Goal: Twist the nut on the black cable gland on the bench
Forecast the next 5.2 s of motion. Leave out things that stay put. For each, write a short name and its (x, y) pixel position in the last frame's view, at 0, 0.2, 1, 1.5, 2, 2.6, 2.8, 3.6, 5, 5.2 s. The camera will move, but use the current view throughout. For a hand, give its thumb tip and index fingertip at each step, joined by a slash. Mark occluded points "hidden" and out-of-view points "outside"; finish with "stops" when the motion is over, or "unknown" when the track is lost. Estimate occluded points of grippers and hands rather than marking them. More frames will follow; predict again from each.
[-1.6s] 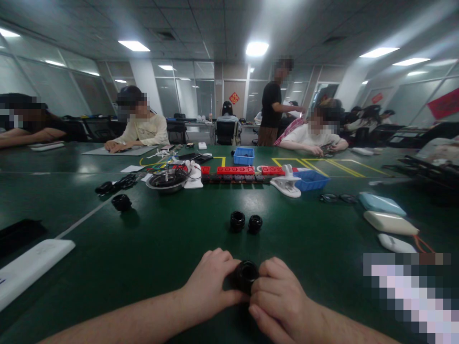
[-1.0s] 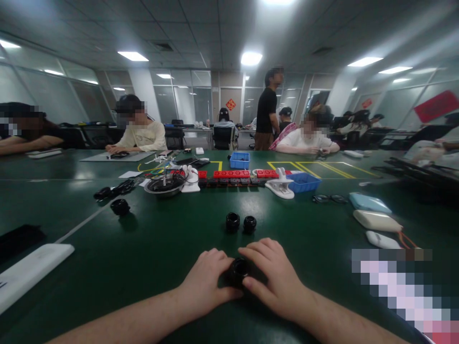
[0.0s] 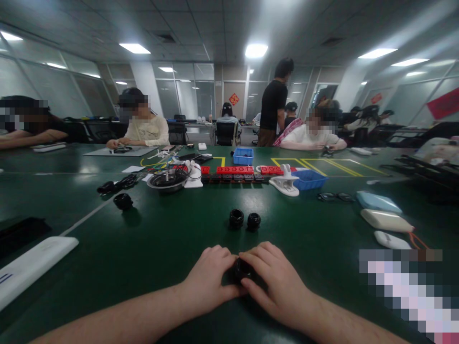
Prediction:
left hand: (246, 289)/(237, 273) (245, 288)/(236, 274) (240, 288)/(235, 273) (237, 285)/(238, 275) (246, 296)/(239, 274) (245, 293)/(235, 275) (246, 290)/(236, 276) (247, 294)/(238, 277) (241, 288)/(236, 279) (240, 292)/(239, 276)
right hand: (248, 279)/(237, 261) (249, 277)/(238, 261) (241, 286)/(231, 269) (244, 307)/(238, 310) (251, 266)/(247, 265) (247, 279)/(237, 264) (245, 281)/(236, 263) (247, 284)/(237, 264) (240, 314)/(225, 291) (245, 321)/(239, 313)

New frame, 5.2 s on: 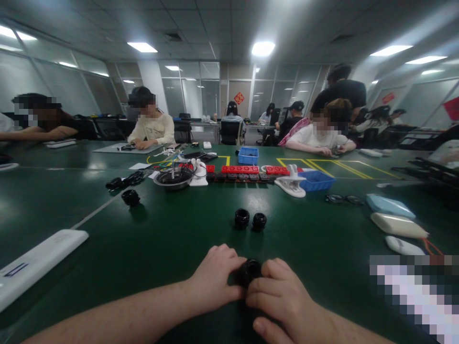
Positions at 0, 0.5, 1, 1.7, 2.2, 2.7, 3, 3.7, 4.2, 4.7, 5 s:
left hand: (246, 291)/(244, 276) (252, 299)/(245, 273) (252, 297)/(244, 274) (251, 295)/(243, 274) (251, 295)/(242, 276) (251, 294)/(241, 277) (252, 293)/(241, 277) (250, 294)/(240, 278) (251, 297)/(244, 276) (252, 300)/(245, 273) (252, 295)/(245, 272)
right hand: (253, 322)/(246, 313) (263, 266)/(251, 245) (256, 278)/(245, 265) (256, 279)/(245, 266) (256, 278)/(244, 262) (254, 280)/(244, 263) (254, 281)/(244, 263) (245, 313)/(232, 275) (254, 311)/(262, 316) (258, 268)/(255, 257) (254, 284)/(249, 251)

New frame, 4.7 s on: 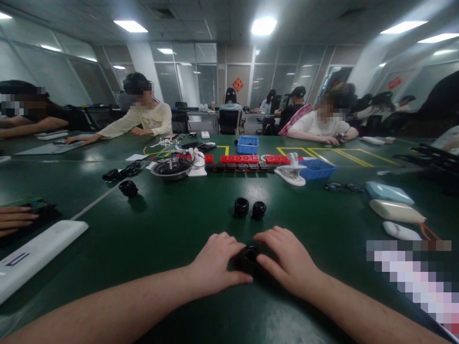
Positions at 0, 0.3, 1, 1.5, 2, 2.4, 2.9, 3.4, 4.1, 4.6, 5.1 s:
left hand: (251, 282)/(245, 258) (252, 279)/(244, 257) (250, 277)/(238, 262) (250, 276)/(240, 262) (250, 275)/(239, 260) (245, 274)/(242, 262) (250, 285)/(244, 259) (251, 283)/(244, 259) (252, 282)/(242, 261) (251, 281)/(241, 262) (249, 278)/(240, 263)
right hand: (257, 253)/(255, 243) (253, 268)/(248, 237) (252, 269)/(243, 250) (251, 268)/(245, 249) (250, 274)/(238, 249) (255, 295)/(234, 271) (266, 242)/(260, 251) (252, 258)/(249, 240) (253, 264)/(245, 252) (252, 264)/(245, 252) (247, 280)/(239, 255)

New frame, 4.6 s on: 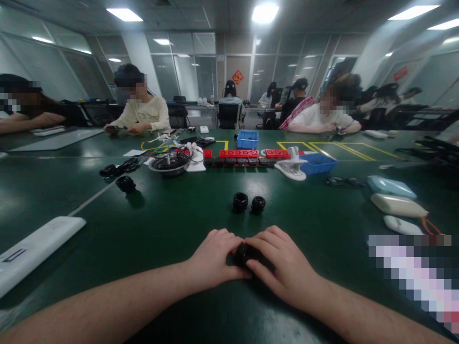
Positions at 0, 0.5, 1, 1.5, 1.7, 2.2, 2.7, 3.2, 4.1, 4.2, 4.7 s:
right hand: (251, 259)/(244, 247) (246, 276)/(237, 250) (253, 307)/(248, 294) (261, 233)/(257, 234) (258, 245)/(255, 232) (251, 263)/(242, 250) (253, 263)/(243, 248) (253, 264)/(245, 249) (248, 270)/(241, 248) (247, 277)/(239, 251) (260, 305)/(247, 290)

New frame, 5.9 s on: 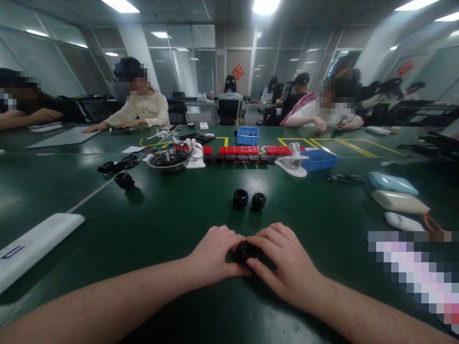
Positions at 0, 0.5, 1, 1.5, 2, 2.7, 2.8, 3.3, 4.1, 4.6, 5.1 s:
right hand: (253, 257)/(247, 245) (253, 257)/(247, 248) (253, 258)/(245, 247) (254, 257)/(245, 247) (253, 257)/(245, 247) (252, 256)/(244, 241) (252, 256)/(244, 242) (249, 265)/(240, 244) (265, 224)/(256, 235) (258, 241)/(250, 232) (250, 258)/(244, 243)

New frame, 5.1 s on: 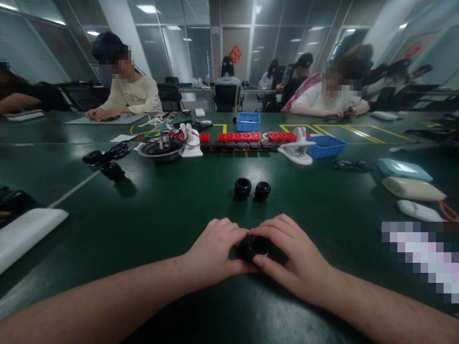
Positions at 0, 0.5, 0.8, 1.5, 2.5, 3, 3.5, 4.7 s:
right hand: (258, 255)/(249, 238) (258, 254)/(249, 237) (258, 255)/(250, 235) (258, 259)/(248, 238) (273, 221)/(272, 239) (263, 249)/(256, 228) (262, 256)/(249, 239) (261, 256)/(248, 235)

